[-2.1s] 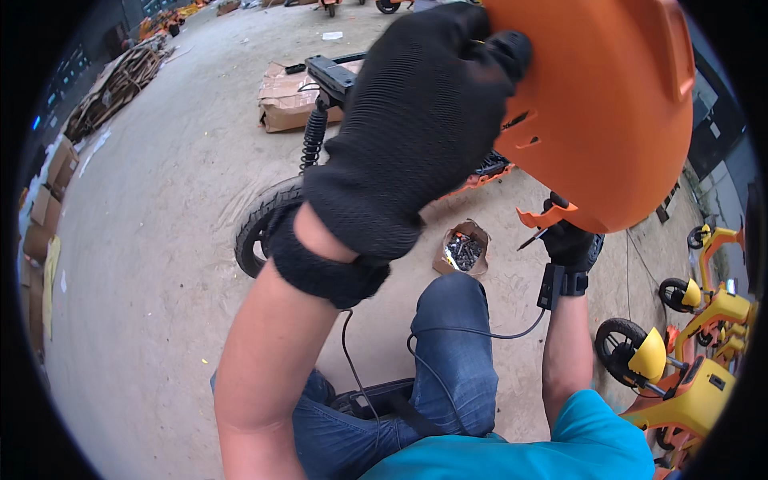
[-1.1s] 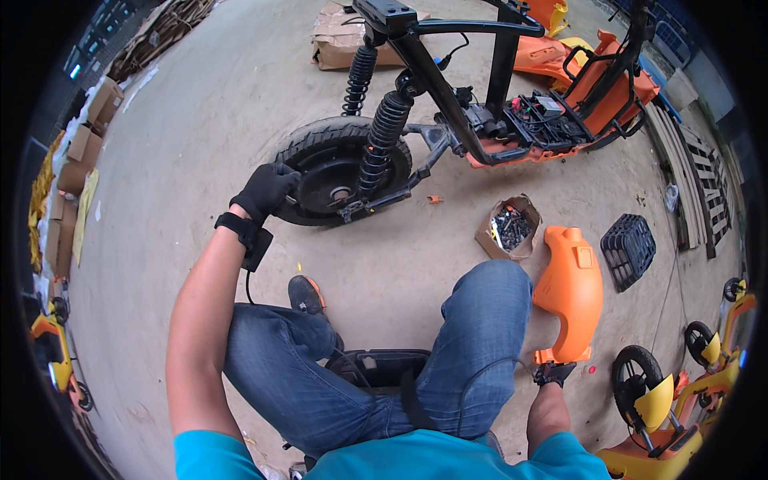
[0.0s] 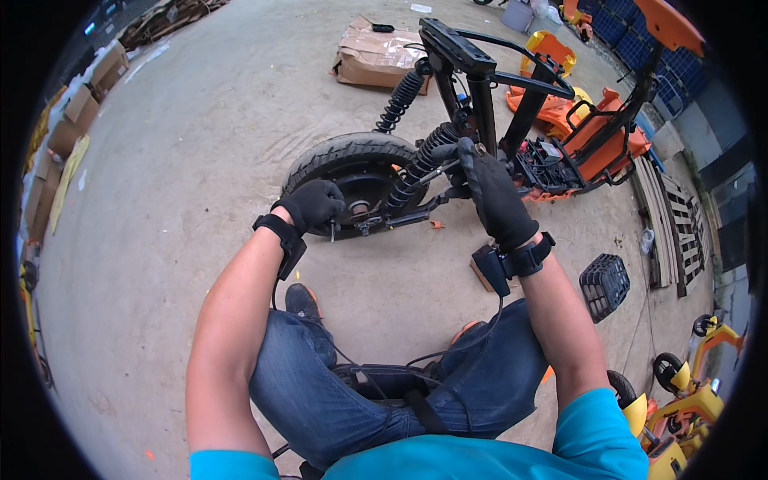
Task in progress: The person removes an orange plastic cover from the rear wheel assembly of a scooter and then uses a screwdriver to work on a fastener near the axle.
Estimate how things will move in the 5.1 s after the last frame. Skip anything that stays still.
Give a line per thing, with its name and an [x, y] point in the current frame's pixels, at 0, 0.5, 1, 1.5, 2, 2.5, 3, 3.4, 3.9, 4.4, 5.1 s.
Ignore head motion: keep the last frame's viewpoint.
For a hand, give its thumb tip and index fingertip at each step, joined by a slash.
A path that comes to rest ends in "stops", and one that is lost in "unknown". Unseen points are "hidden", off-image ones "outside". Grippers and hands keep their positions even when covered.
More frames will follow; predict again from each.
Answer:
dark-handled screwdriver: [439, 170] [419, 191] [426, 184] [413, 200] [397, 216] [385, 213] [391, 219] [396, 209] [389, 217] stops
small silver metal bit: [332, 230] [351, 231] [365, 217] [374, 213] [381, 214] [376, 212] [381, 211] [385, 211] [376, 205] [368, 199] [360, 188]
left hand: [340, 208]/[341, 208] [360, 205]/[351, 214] [363, 210]/[349, 218] [362, 199]/[361, 207] [370, 199]/[371, 210] [369, 205]/[373, 210] [384, 216]/[383, 221] [379, 210]/[378, 215] [379, 223]/[376, 229] [364, 204]/[363, 211] [357, 198]/[368, 186]
right hand: [466, 150]/[444, 158] [433, 178]/[423, 182] [437, 173]/[430, 178] [424, 186]/[417, 191] [404, 204]/[400, 212] [395, 216]/[395, 217] [395, 218]/[396, 222] [402, 208]/[402, 213] [396, 217]/[398, 220] [397, 210]/[399, 213] [400, 206]/[401, 210]

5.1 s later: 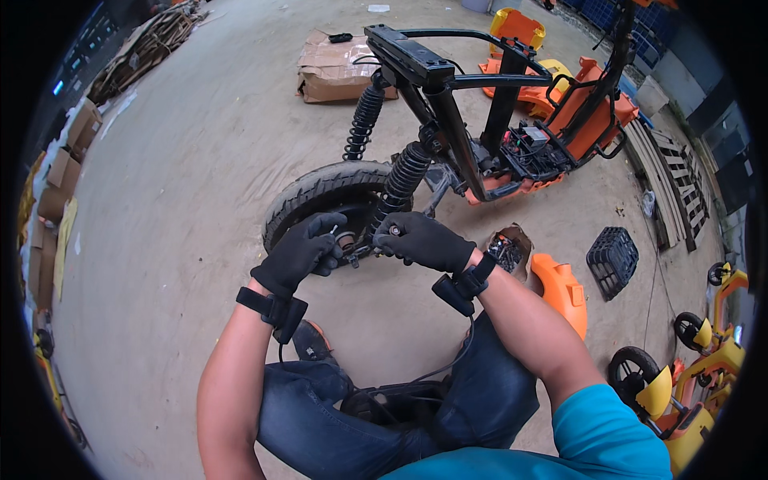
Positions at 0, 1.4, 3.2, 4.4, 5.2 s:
dark-handled screwdriver: [370, 247] [377, 249] [341, 267] [342, 254] [350, 252]
left hand: [333, 241]/[344, 223] [327, 231]/[337, 227] [340, 230]/[343, 230] [338, 229]/[341, 222] [351, 230]/[345, 240]
right hand: [379, 241]/[381, 243] [381, 237]/[389, 245] [338, 283]/[365, 292] [343, 261]/[360, 274] [348, 264]/[361, 272]

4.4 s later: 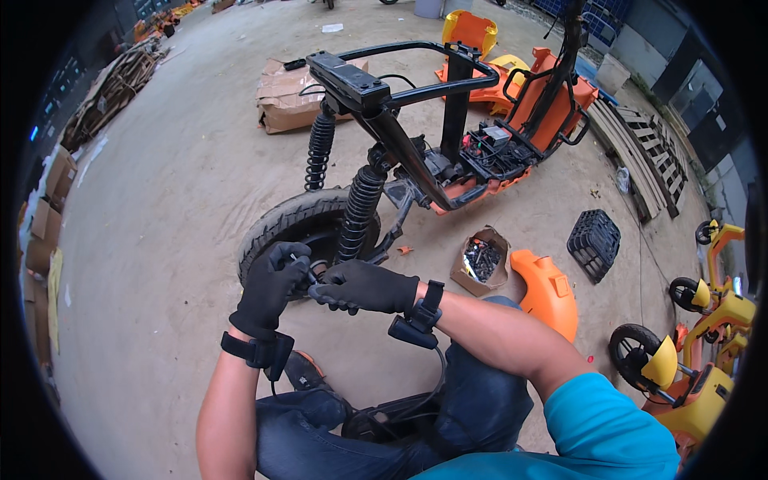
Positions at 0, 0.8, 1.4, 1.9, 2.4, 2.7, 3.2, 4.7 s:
left hand: [307, 260]/[310, 252] [320, 259]/[315, 269] [304, 253]/[308, 262] [301, 262]/[306, 265] [304, 264]/[309, 268] [304, 264]/[309, 268] [307, 264]/[313, 269] [302, 261]/[309, 260]

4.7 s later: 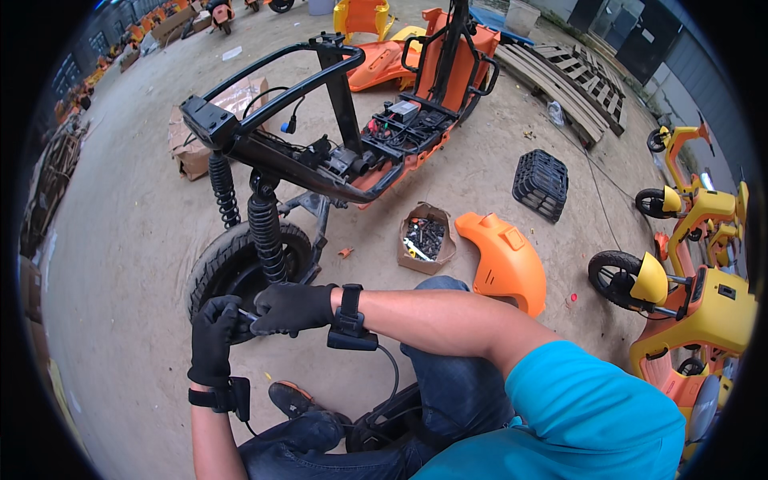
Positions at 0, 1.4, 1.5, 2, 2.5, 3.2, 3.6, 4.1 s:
dark-handled screwdriver: [251, 317] [252, 316] [251, 317] [252, 317] [307, 294] [409, 225] hidden hidden
left hand: [232, 305]/[239, 302] [236, 307]/[246, 309] [236, 307]/[246, 309] [234, 303]/[244, 307] [233, 298]/[239, 299] [251, 304]/[254, 309] [255, 315]/[255, 319] [259, 314]/[260, 318]
right hand: [258, 328]/[274, 330] [261, 329]/[275, 330] [261, 329]/[275, 330] [260, 330]/[274, 327] [315, 304]/[332, 305] [403, 223]/[410, 231] [406, 231]/[418, 225] [403, 251]/[416, 243]

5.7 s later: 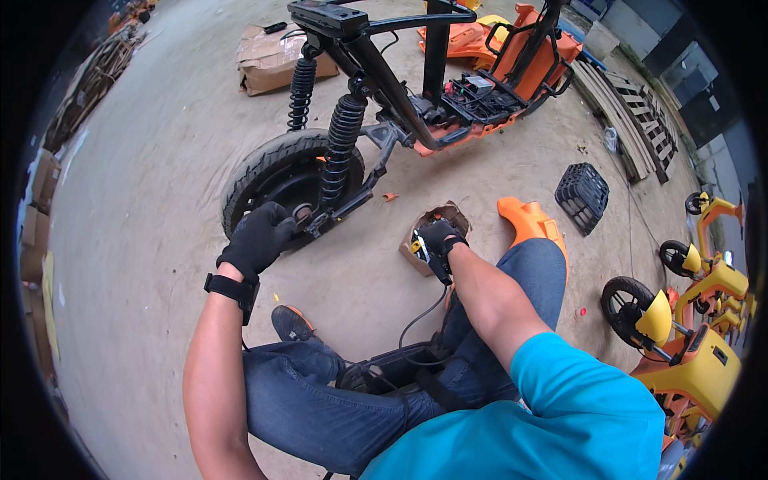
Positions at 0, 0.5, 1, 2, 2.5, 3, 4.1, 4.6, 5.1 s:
left hand: [296, 221]/[289, 220] [286, 219]/[279, 219] [288, 220]/[279, 218] [296, 228]/[289, 231] [291, 227]/[284, 230] [289, 230]/[280, 231] [288, 235]/[282, 239] stops
right hand: [427, 238]/[430, 236] [424, 228]/[432, 225] [421, 242]/[425, 234] [420, 242]/[431, 227] [420, 249]/[424, 234] [416, 246]/[426, 225] [418, 249]/[429, 243] [434, 250]/[439, 249] [431, 241]/[433, 244]

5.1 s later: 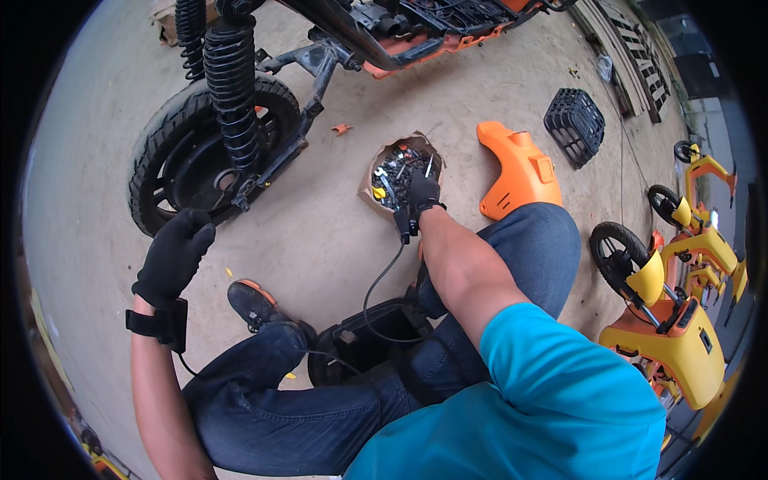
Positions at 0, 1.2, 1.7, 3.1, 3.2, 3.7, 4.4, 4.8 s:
dark-handled screwdriver: hidden hidden hidden [300, 168] [274, 172] [273, 163] [289, 199] [289, 205]
silver socket wrench: [428, 167] hidden hidden [304, 136] [280, 140] [291, 144] [282, 198] [259, 202]
left hand: [210, 227]/[208, 231] [227, 225]/[221, 227] [221, 227]/[217, 232] [177, 221]/[170, 215] [174, 213]/[169, 210] [268, 180]/[296, 163] [294, 206]/[298, 194] [293, 211]/[297, 203]
right hand: [399, 176]/[403, 179] [373, 194]/[386, 191] [382, 188]/[381, 172] [311, 166]/[327, 171] [290, 176]/[304, 183] [283, 182]/[286, 181] [292, 207]/[305, 212] [268, 202]/[278, 209]

